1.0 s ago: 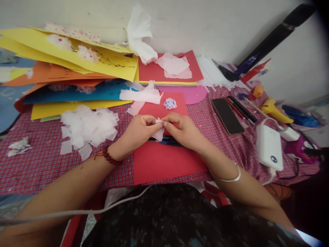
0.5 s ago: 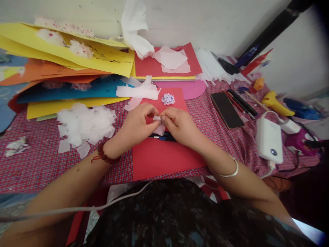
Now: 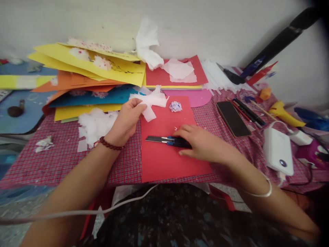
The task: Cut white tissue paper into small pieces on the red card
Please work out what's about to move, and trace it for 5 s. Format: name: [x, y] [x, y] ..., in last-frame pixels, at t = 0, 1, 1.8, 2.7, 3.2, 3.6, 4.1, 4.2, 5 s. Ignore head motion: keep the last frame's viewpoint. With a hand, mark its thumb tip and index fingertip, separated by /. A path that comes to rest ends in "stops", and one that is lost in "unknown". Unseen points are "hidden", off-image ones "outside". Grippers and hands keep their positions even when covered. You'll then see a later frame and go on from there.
blue and black utility knife: [172, 141] [167, 137] [173, 133] [178, 133] [164, 144] stops
small folded white tissue piece: [145, 108] [145, 100] [153, 104] [140, 102] [157, 123] [162, 131] [164, 130] [165, 129] [172, 125]
left hand: [148, 107]/[143, 106] [142, 103]/[138, 101] [149, 106]/[146, 105] [137, 101]/[138, 97] [160, 120]/[160, 117] [165, 126]/[162, 128] [164, 134]/[164, 132] [165, 133]/[164, 131] [170, 125]/[170, 127]
right hand: [179, 149]/[173, 139] [163, 127]/[156, 129] [171, 121]/[161, 124] [172, 129]/[168, 131] [175, 132]/[168, 119] [167, 134]/[166, 136] [167, 132]/[172, 135] [168, 132]/[173, 135] [170, 129]/[174, 129]

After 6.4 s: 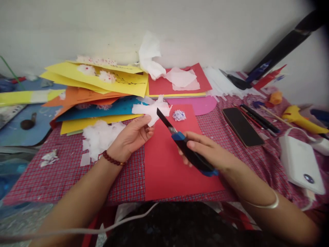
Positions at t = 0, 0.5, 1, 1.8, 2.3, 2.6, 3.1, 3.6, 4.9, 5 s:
small folded white tissue piece: [152, 118] [148, 117] [148, 118] [154, 123] [154, 121] [154, 121] [156, 124] [161, 132] [150, 136] [146, 129]
left hand: [154, 118]/[150, 118] [148, 114]/[145, 117] [148, 114]/[144, 116] [164, 133]/[161, 119] [157, 126]/[153, 126] [157, 123]/[153, 128] [158, 127]/[154, 131] [165, 138]/[164, 135] [150, 140]/[145, 143] [145, 131]/[141, 137]
right hand: [182, 145]/[180, 147] [190, 140]/[181, 152] [188, 140]/[180, 152] [186, 141]/[178, 152] [188, 139]/[179, 150] [187, 140]/[179, 150] [186, 141]/[180, 151] [183, 142]/[175, 154] [186, 140]/[180, 150] [183, 143]/[182, 149]

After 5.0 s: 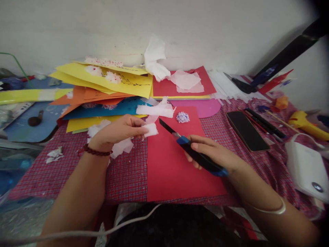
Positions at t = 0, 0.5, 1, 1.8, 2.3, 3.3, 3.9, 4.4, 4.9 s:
blue and black utility knife: [192, 150] [171, 157] [165, 158] stops
small folded white tissue piece: [150, 130] [131, 123] [104, 146] [98, 121] [105, 122] [105, 122] [107, 126] [112, 122] [112, 121]
left hand: [149, 131]/[145, 137] [130, 119]/[125, 131] [109, 135]/[98, 147] [102, 124]/[100, 125] [106, 127]/[103, 126] [103, 128]/[101, 127] [102, 131]/[101, 130] [109, 127]/[110, 129] [113, 124]/[111, 127]
right hand: [187, 145]/[186, 151] [177, 160]/[172, 155] [98, 150]/[107, 143] [98, 126]/[104, 121] [106, 122]/[112, 123] [106, 124]/[115, 123] [110, 118]/[119, 116] [116, 124]/[118, 123] [116, 123]/[115, 125]

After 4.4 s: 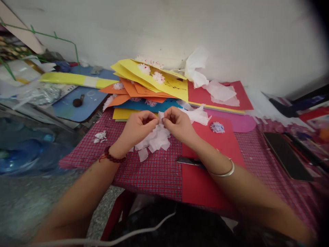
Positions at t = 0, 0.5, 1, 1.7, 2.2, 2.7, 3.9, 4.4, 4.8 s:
small folded white tissue piece: [160, 118] [160, 116] [174, 117] [171, 119] [172, 117] [170, 119] stops
left hand: [158, 122]/[158, 124] [159, 120]/[158, 122] [171, 122]/[172, 123] [170, 123]/[168, 127] [170, 121]/[169, 127] [166, 120]/[168, 126] [172, 123]/[171, 118] [171, 124]/[169, 120] [172, 124]/[171, 112]
right hand: [163, 121]/[165, 120] [163, 119]/[162, 121] [174, 118]/[177, 119] [172, 121]/[173, 121] [172, 118]/[174, 121] [173, 119]/[176, 122] [174, 120]/[176, 120] [170, 122]/[175, 121] [171, 122]/[175, 121]

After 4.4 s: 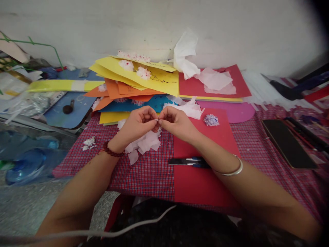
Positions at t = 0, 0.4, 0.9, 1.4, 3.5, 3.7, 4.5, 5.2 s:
long white tissue strip: [187, 110] [187, 110] [187, 110] [187, 110] [187, 110] [187, 110] [189, 110] [204, 130]
left hand: [159, 123]/[156, 120] [158, 124]/[156, 111] [158, 122]/[156, 113] [157, 123]/[158, 114] [178, 106]/[179, 106] [198, 96]/[194, 96] [182, 114]/[181, 117] [199, 137]/[198, 132]

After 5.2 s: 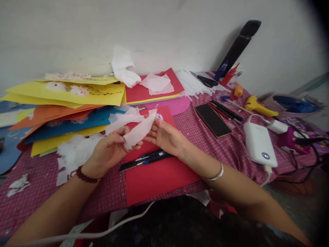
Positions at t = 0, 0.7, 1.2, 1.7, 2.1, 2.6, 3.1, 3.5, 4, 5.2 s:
blue and black utility knife: [148, 159] [148, 159] [148, 159] [148, 159] [148, 159] [148, 159] [148, 159] [148, 159] [148, 159] [148, 149]
long white tissue strip: [141, 130] [146, 133] [147, 141] [124, 124] [145, 145] [145, 142] [143, 146] [143, 147] [145, 144] [114, 121]
left hand: [127, 139]/[126, 136] [130, 136]/[130, 128] [137, 145]/[135, 143] [120, 122]/[114, 122] [140, 166]/[146, 168] [139, 140]/[138, 146] [141, 142]/[141, 148] [141, 142]/[143, 146] [140, 140]/[136, 144] [110, 125]/[110, 125]
right hand: [152, 123]/[147, 120] [158, 116]/[154, 119] [158, 128]/[156, 118] [152, 123]/[153, 134] [145, 128]/[136, 136] [143, 141]/[134, 139] [145, 146]/[137, 149] [147, 147]/[143, 151] [144, 139]/[151, 149] [153, 156]/[150, 152]

